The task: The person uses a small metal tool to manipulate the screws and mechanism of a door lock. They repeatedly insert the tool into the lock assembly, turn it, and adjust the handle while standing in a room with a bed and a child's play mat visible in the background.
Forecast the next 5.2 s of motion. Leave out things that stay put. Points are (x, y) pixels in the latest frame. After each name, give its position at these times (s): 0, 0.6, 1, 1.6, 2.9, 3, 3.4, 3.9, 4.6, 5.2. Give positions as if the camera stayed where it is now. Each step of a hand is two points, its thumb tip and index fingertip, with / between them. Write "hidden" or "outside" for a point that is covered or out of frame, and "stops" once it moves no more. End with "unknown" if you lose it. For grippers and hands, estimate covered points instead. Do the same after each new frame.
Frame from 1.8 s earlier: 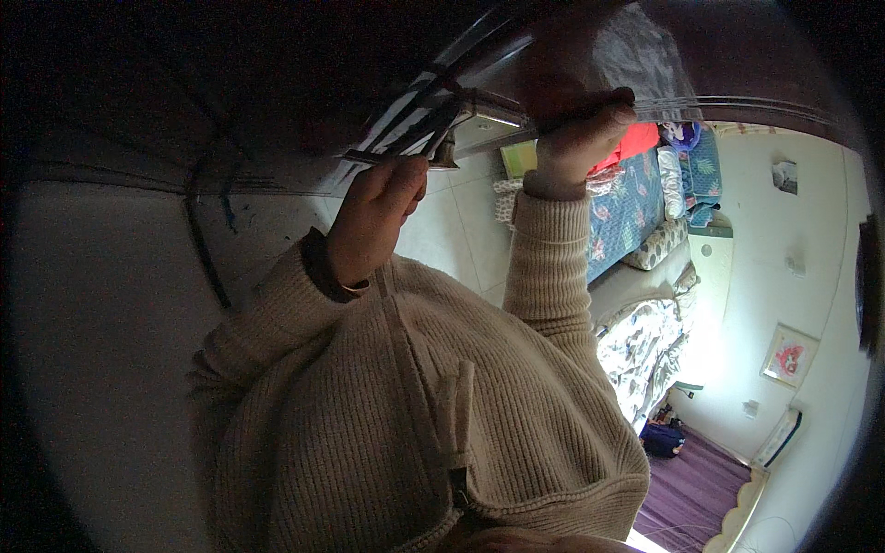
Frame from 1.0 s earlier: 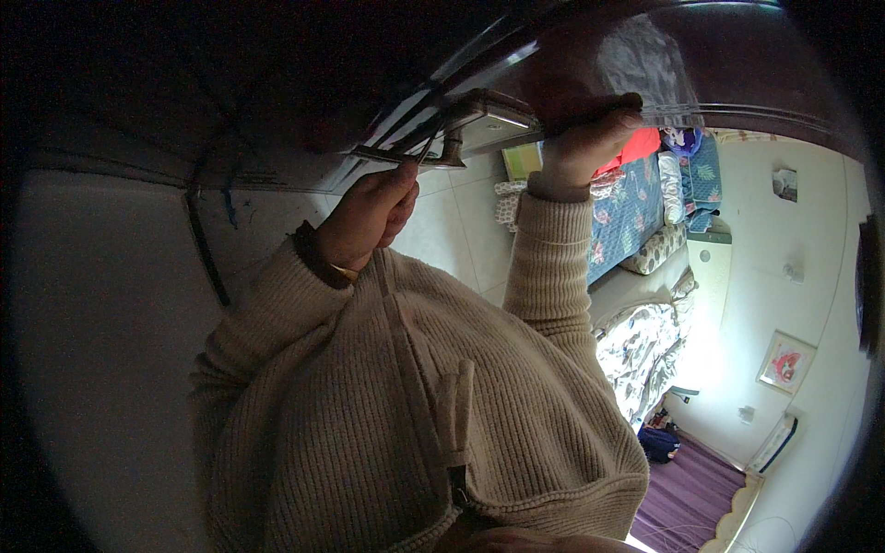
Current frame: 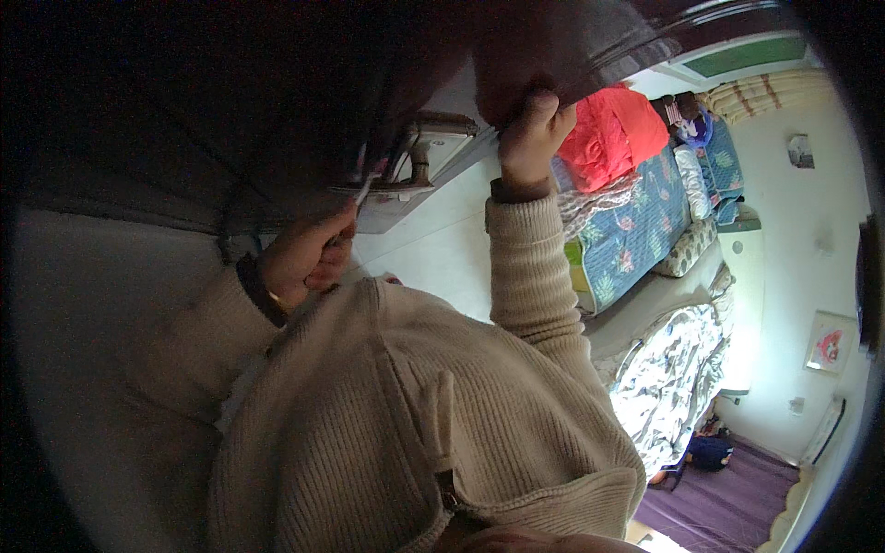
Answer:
small slim metal tool: (364, 191) (453, 226) (476, 194) (464, 175) (472, 181) (479, 180) (422, 215) (470, 218) hidden hidden
dark glossy door with lever handle: (346, 104) (329, 131) (328, 128) (335, 123) (312, 156) (305, 159) (307, 157) (303, 163) (299, 152) (271, 164)
left hand: (344, 206)/(347, 235) (398, 233)/(398, 215) (375, 177)/(385, 161) (370, 175)/(368, 169) (307, 202)/(312, 213) (321, 205)/(325, 214) (326, 197)/(323, 186) (347, 203)/(345, 195) (379, 177)/(372, 175) (366, 191)/(372, 186)
right hand: (533, 92)/(549, 56) (431, 217)/(407, 206) (434, 191)/(443, 183) (428, 178)/(431, 183) (447, 179)/(446, 189) (451, 180)/(451, 186) (422, 234)/(427, 230) (419, 214)/(440, 217) (409, 174)/(429, 172) (402, 170)/(425, 173)

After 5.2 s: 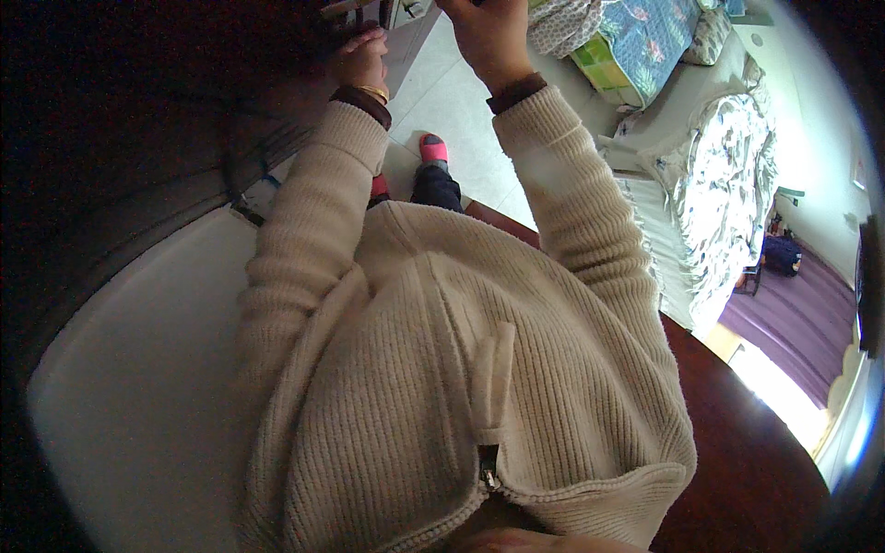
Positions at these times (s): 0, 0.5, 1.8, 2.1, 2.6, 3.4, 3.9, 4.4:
dark glossy door with lever handle: (256, 55) (270, 57) (226, 56) (224, 61) (227, 57) (228, 57) (238, 53) (245, 48)
left hand: (378, 41)/(382, 35) (372, 20)/(379, 26) outside outside outside stops
right hand: outside outside (383, 35)/(386, 40) (395, 49)/(394, 58) (400, 56)/(396, 65) (406, 61)/(410, 63) (404, 56)/(406, 54) (389, 60)/(389, 65)

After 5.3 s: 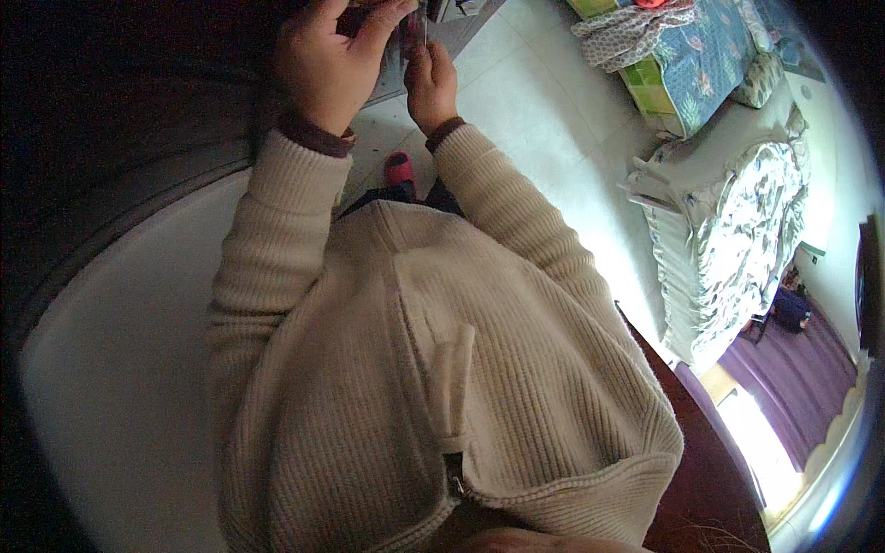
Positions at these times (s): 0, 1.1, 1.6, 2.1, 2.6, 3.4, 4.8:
small slim metal tool: (425, 33) (419, 129) (414, 159) (451, 135) (651, 31) outside (686, 4)
dark glossy door with lever handle: (256, 41) (273, 25) (273, 25) (273, 25) outside outside outside
left hand: (404, 1)/outside (408, 112)/(406, 104) (396, 144)/(392, 145) (343, 149)/(319, 141) (137, 229)/(136, 228) (131, 241)/(132, 239) (127, 230)/(127, 231)
right hand: (417, 51)/(413, 59) (423, 141)/(421, 154) (429, 173)/(426, 169) (454, 145)/(452, 146) (613, 6)/(611, 6) outside outside

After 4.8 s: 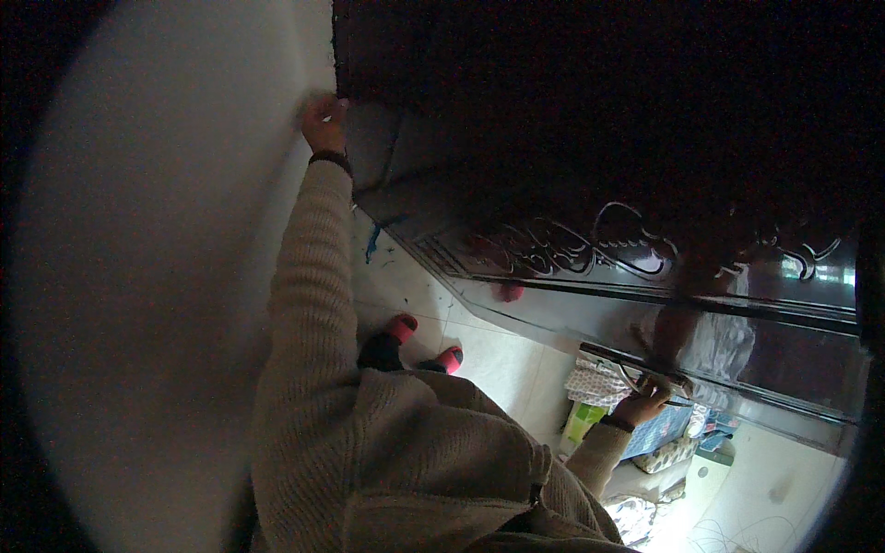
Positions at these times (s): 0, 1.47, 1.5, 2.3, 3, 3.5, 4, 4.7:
strip of blue protective film: (340, 101) (324, 106) (323, 108) (322, 105) (319, 100) (309, 99) (309, 95) (289, 36)
left hand: (335, 101)/(329, 98) (318, 107)/(322, 109) (317, 105)/(320, 107) (317, 82)/(321, 78) (295, 57)/(298, 70) (290, 35)/(299, 44) (268, 32)/(282, 32) outside

